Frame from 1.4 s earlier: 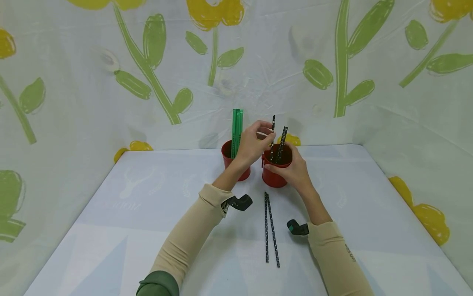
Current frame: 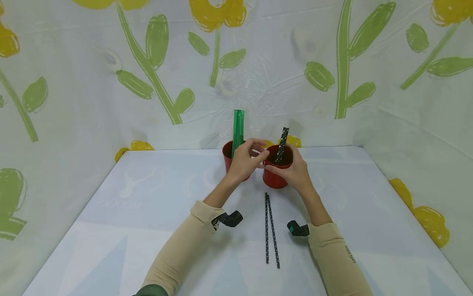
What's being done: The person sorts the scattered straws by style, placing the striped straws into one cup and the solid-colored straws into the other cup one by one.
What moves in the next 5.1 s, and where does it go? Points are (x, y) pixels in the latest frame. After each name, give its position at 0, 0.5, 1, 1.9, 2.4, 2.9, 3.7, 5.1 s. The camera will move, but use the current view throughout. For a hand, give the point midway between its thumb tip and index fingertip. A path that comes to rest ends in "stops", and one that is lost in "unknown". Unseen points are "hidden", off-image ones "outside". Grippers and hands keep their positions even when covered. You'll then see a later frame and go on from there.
black patterned straw: (266, 228) (266, 228) (266, 228) (266, 228) (266, 228) (266, 228) (263, 228) (254, 225)
left hand: (266, 149) (264, 164) (262, 171) (262, 185) (266, 196) (267, 203) (263, 206) (260, 204)

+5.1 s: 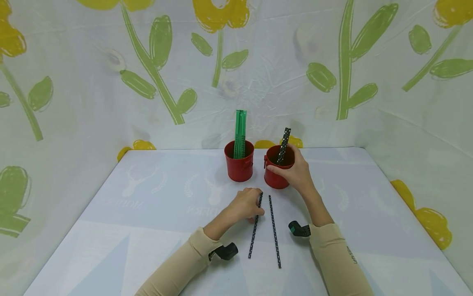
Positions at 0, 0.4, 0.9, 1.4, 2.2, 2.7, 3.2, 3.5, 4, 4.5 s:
black patterned straw: (256, 225) (256, 225) (255, 224) (254, 224) (253, 221) (254, 218) (256, 214) (258, 208) (259, 200) (261, 187)
left hand: (262, 204) (261, 204) (261, 203) (262, 203) (262, 201) (262, 197) (263, 194) (263, 191) (262, 184) (263, 173)

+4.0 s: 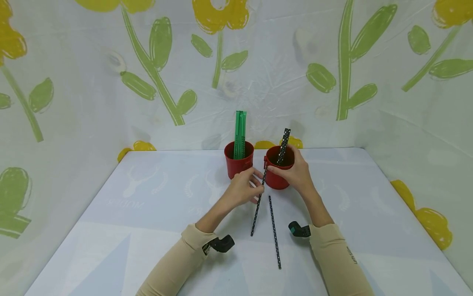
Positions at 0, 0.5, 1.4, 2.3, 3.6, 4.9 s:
black patterned straw: (259, 201) (261, 187) (269, 151) (272, 139) (279, 143) (279, 148)
left hand: (262, 185) (263, 174) (267, 139) (270, 129) (278, 140) (279, 140)

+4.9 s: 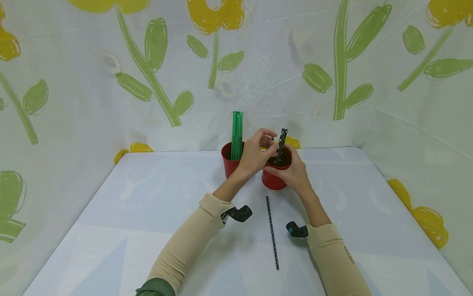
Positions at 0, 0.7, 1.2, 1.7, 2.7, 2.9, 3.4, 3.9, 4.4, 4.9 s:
black patterned straw: (276, 148) (268, 149) (262, 149) stops
black patterned straw: (272, 233) (272, 233) (272, 233) (272, 233) (272, 233) (272, 233) (272, 233) (272, 233) (266, 233) (259, 230)
left hand: (276, 140) (269, 145) (265, 156) (264, 175) (266, 194) (269, 197) (269, 202) (270, 211) (268, 212) (266, 208)

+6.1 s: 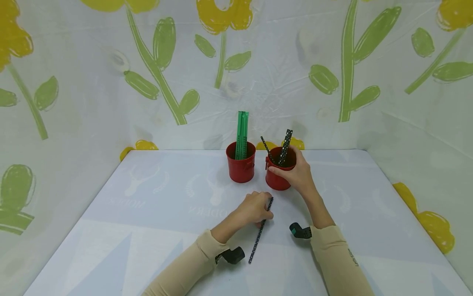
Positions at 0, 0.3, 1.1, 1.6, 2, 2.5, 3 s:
black patterned straw: (261, 230) (261, 228) (263, 212) (264, 200) (266, 190) (270, 166) (272, 139)
left hand: (272, 208) (272, 205) (271, 187) (270, 175) (270, 169) (270, 147) (269, 123)

